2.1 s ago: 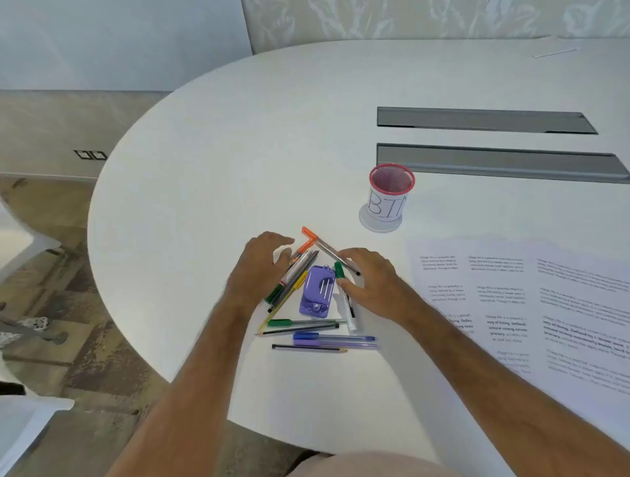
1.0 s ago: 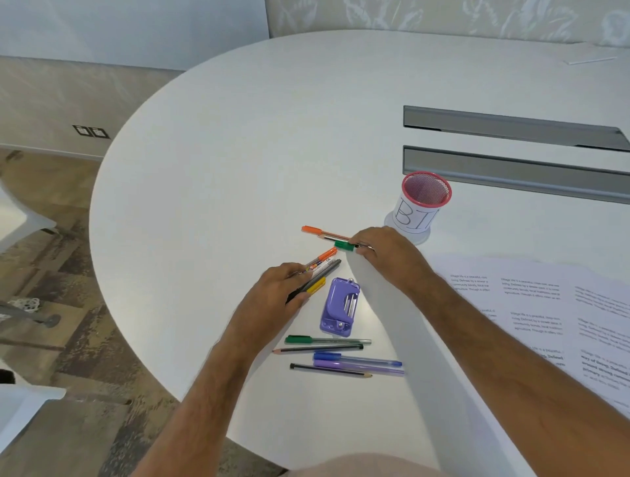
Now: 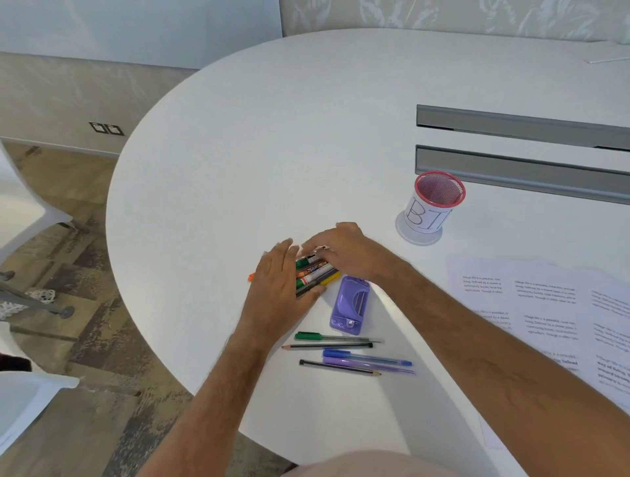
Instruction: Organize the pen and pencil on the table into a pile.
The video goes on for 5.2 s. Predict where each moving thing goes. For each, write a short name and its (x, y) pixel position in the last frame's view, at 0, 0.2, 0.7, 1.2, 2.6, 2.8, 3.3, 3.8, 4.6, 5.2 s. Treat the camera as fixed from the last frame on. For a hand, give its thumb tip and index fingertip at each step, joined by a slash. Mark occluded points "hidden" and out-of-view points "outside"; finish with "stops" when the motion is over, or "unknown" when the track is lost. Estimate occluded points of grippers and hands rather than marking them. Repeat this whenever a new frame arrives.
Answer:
bunch of orange-capped pen and green-capped marker: (303, 259) (299, 259) (290, 248) (282, 251) (282, 251) (282, 251) (282, 251) (282, 251) (289, 247) (280, 239)
bunch of yellow, gray and orange pens and marker: (313, 277) (315, 274) (305, 256) (297, 266) (297, 266) (297, 266) (297, 266) (297, 266) (296, 263) (285, 258)
bunch of pencils and blue, purple and green pens: (346, 354) (346, 354) (346, 354) (346, 354) (272, 334) (272, 328) (268, 318) (303, 296) (313, 287) (304, 280)
purple hole puncher: (350, 305) (350, 305) (350, 305) (350, 305) (350, 305) (350, 305) (350, 305) (359, 303) (391, 296) (391, 296)
left hand: (320, 285)/(295, 252) (329, 279)/(308, 243) (309, 266)/(291, 240) (319, 299)/(305, 264) (260, 345)/(264, 324) (259, 341)/(261, 322) (252, 333)/(253, 318) (287, 320)/(281, 305) (305, 289)/(284, 255) (294, 280)/(276, 245)
right hand: (322, 246)/(307, 249) (341, 248)/(328, 245) (390, 290)/(374, 283) (376, 360)/(370, 332) (298, 342)/(287, 330) (299, 329)/(288, 323) (298, 315)/(279, 300) (354, 291)/(351, 267) (302, 287)/(308, 259) (278, 274)/(287, 241)

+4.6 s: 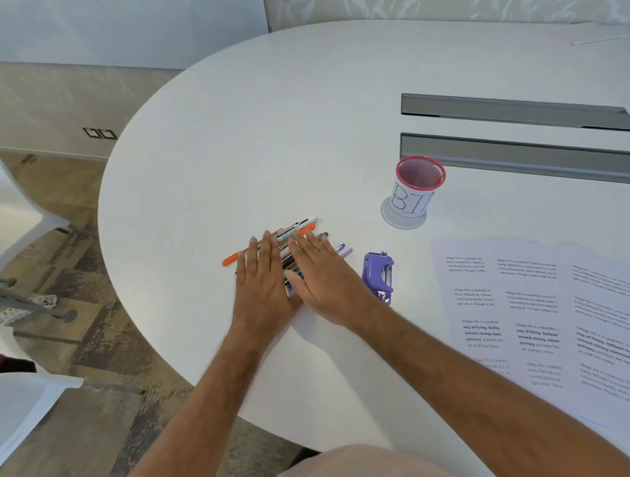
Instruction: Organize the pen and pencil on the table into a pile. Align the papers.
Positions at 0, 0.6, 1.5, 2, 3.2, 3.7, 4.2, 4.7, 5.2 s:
bunch of orange-capped pen and green-capped marker: (276, 236) (268, 229) (242, 223) (240, 229) (263, 235) stops
bunch of yellow, gray and orange pens and marker: (285, 252) (274, 247) (251, 239) (262, 240) (283, 242) stops
bunch of pencils and blue, purple and green pens: (300, 272) (291, 266) (265, 257) (283, 250) (292, 264) stops
stack of printed white papers: (541, 320) (541, 320) (541, 320) (541, 320) (541, 320) (552, 340) (539, 335) (532, 336) (527, 339)
left hand: (292, 275)/(271, 244) (281, 267)/(264, 235) (269, 260)/(240, 226) (306, 247)/(276, 212) (495, 288)/(454, 253) (482, 269)/(442, 257) (503, 260)/(463, 257) (505, 264)/(470, 258) (510, 262)/(496, 279)
right hand: (288, 272)/(295, 246) (264, 261)/(274, 230) (250, 245)/(257, 215) (327, 242)/(333, 212) (594, 304)/(600, 280) outside outside (612, 301)/(625, 288) (582, 306)/(599, 293)

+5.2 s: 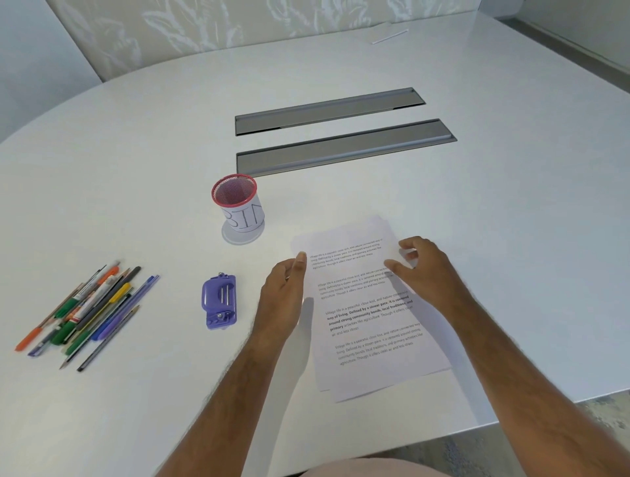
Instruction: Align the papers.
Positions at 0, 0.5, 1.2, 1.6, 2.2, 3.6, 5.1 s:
stack of printed white papers: (364, 304) (364, 305) (355, 305) (360, 304) (354, 305) (341, 202) (342, 206)
left hand: (301, 250)/(308, 265) (319, 262)/(309, 264) (316, 272)/(309, 264) (321, 268)/(313, 265) (316, 282)/(317, 261) (293, 209)/(290, 190) (298, 198)/(301, 179)
right hand: (387, 262)/(400, 246) (371, 278)/(390, 250) (366, 276)/(383, 250) (365, 276)/(384, 251) (373, 262)/(386, 245) (378, 194)/(388, 176) (396, 195)/(374, 187)

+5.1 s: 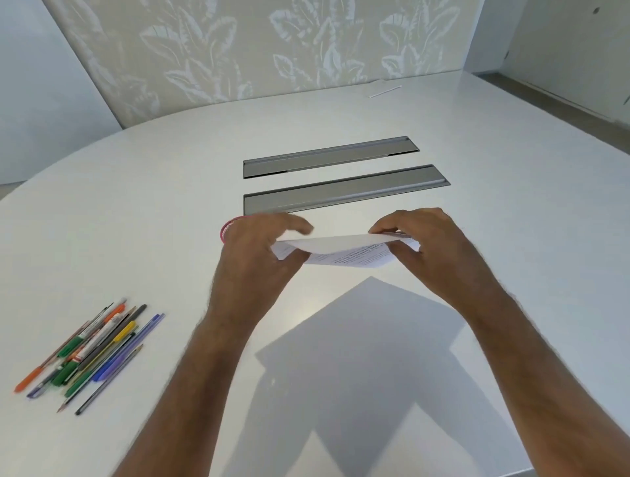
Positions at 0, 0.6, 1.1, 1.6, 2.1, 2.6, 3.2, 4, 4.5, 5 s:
stack of printed white papers: (345, 250) (344, 253) (351, 264) (353, 257) (348, 245) (361, 240) (353, 238) (347, 242) (323, 217) (325, 215)
left hand: (304, 243)/(307, 227) (285, 257)/(281, 249) (295, 273)/(288, 269) (294, 269)/(287, 257) (285, 260)/(277, 247) (298, 274)/(288, 258) (309, 250)/(308, 238) (309, 259)/(308, 245) (299, 253)/(295, 238) (313, 254)/(307, 231)
right hand: (394, 240)/(374, 233) (414, 246)/(423, 226) (400, 269)/(403, 257) (401, 268)/(407, 257) (404, 255)/(424, 245) (397, 255)/(399, 239) (394, 234)/(395, 222) (381, 255)/(379, 242) (383, 266)/(391, 264) (391, 263)/(394, 238)

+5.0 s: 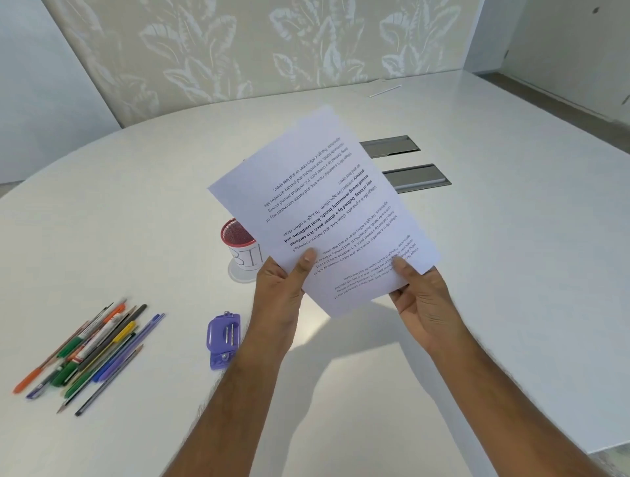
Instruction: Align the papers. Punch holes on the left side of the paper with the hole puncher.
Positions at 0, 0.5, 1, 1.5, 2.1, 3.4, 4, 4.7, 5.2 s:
purple hole puncher: (223, 340) (223, 340) (223, 340) (223, 340) (223, 340) (172, 353) (188, 355) (209, 352) (215, 348)
stack of printed white papers: (327, 214) (354, 257) (363, 240) (360, 262) (352, 260) (343, 300) (326, 341) (326, 340) (320, 339)
left hand: (314, 254)/(309, 230) (232, 237)/(266, 234) (293, 259)/(292, 245) (300, 274)/(298, 265) (287, 272)/(289, 263) (219, 328)/(222, 319) (233, 340)/(234, 323) (249, 340)/(249, 324) (253, 334)/(252, 321)
right hand: (393, 263)/(396, 238) (418, 263)/(424, 234) (428, 246)/(441, 236) (413, 266)/(420, 253) (416, 264)/(428, 260) (375, 294)/(375, 282) (355, 322)/(351, 313) (354, 320)/(350, 310) (348, 320)/(344, 311)

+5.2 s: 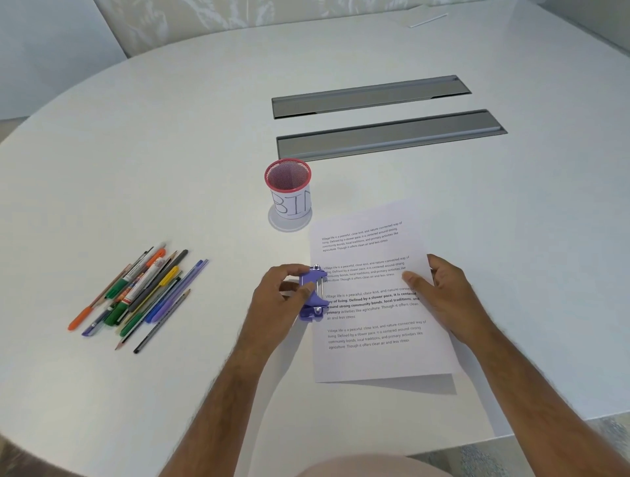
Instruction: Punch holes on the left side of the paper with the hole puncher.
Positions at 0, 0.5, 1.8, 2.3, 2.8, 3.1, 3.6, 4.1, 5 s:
purple hole puncher: (312, 294) (313, 293) (313, 291) (314, 290) (313, 292) (314, 292) (316, 291) (315, 293) (270, 282)
stack of printed white papers: (375, 291) (376, 291) (374, 289) (375, 289) (374, 290) (375, 291) (377, 291) (377, 290) (407, 279)
left hand: (307, 283)/(305, 270) (307, 236)/(304, 250) (291, 258)/(306, 247) (291, 260)/(307, 246) (296, 252)/(308, 248) (297, 248)/(310, 247) (305, 237)/(307, 246) (308, 273)/(308, 267) (258, 263)/(254, 253)
right hand: (406, 272)/(401, 264) (406, 270)/(402, 262) (406, 272)/(402, 261) (406, 271)/(402, 261) (406, 272)/(401, 260) (406, 272)/(401, 261) (408, 272)/(403, 263) (407, 273)/(403, 264) (440, 264)/(436, 255)

